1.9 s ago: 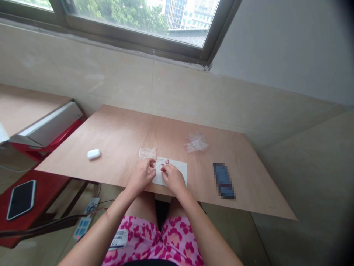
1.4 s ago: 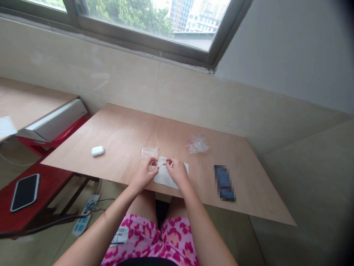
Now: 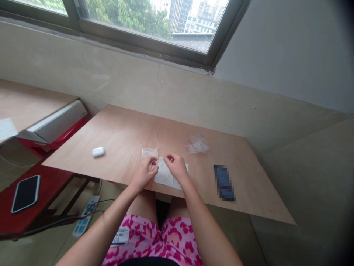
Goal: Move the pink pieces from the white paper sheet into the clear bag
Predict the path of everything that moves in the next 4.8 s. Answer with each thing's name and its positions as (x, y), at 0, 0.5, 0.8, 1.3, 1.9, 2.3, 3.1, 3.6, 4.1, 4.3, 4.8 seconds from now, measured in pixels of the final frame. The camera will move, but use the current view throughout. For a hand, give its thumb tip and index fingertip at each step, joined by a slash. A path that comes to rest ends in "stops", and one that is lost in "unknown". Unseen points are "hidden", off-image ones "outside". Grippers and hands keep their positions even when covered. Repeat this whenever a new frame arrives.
small clear zip bag: (154, 165) (153, 164) (153, 164) (154, 164) (160, 177) (172, 189) (177, 191) stops
left hand: (157, 167)/(157, 161) (157, 166)/(157, 161) (157, 166)/(157, 160) (157, 166)/(158, 160) (166, 170)/(169, 166) (174, 185)/(172, 185) (177, 187)/(174, 189) (176, 187)/(175, 190) (175, 187)/(173, 189) (173, 184)/(172, 186) (175, 188)/(174, 190)
right hand: (165, 158)/(165, 160) (170, 159)/(169, 159) (168, 161)/(168, 161) (169, 151)/(168, 153) (174, 175)/(172, 178) (178, 188)/(176, 187) (179, 188)/(177, 191) stops

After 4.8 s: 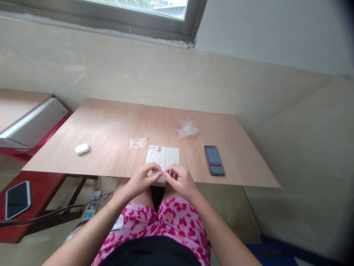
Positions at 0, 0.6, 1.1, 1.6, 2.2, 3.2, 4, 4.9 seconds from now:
small clear zip bag: (161, 177) (162, 177) (163, 172) (162, 169) (154, 166) (183, 130) hidden hidden
small clear zip bag: (138, 143) (138, 143) (138, 143) (138, 143) (138, 143) (142, 143) (155, 174) (151, 167)
left hand: (162, 173)/(161, 175) (162, 172)/(161, 174) (160, 168)/(158, 170) (158, 165)/(157, 168) (153, 160)/(153, 163) (148, 146)/(146, 139) (160, 178)/(160, 164) (159, 184)/(158, 182)
right hand: (165, 173)/(165, 177) (165, 172)/(165, 177) (169, 170)/(170, 175) (171, 169)/(173, 174) (160, 165)/(167, 172) (177, 144)/(175, 143) (158, 171)/(157, 174) (149, 195)/(148, 190)

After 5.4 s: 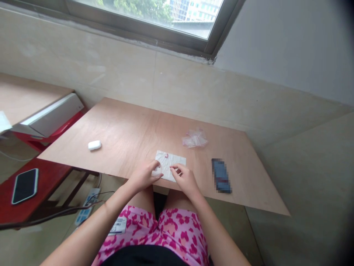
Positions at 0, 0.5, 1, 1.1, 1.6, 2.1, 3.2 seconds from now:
small clear zip bag: (158, 170) (152, 160) stops
left hand: (162, 175)/(160, 170) (156, 162)/(154, 159) stops
right hand: (171, 169)/(168, 168) (166, 156)/(165, 157) (165, 154)/(164, 156) (168, 155)/(168, 158) (164, 156)/(163, 159) (169, 155)/(169, 156) (167, 153)/(166, 155)

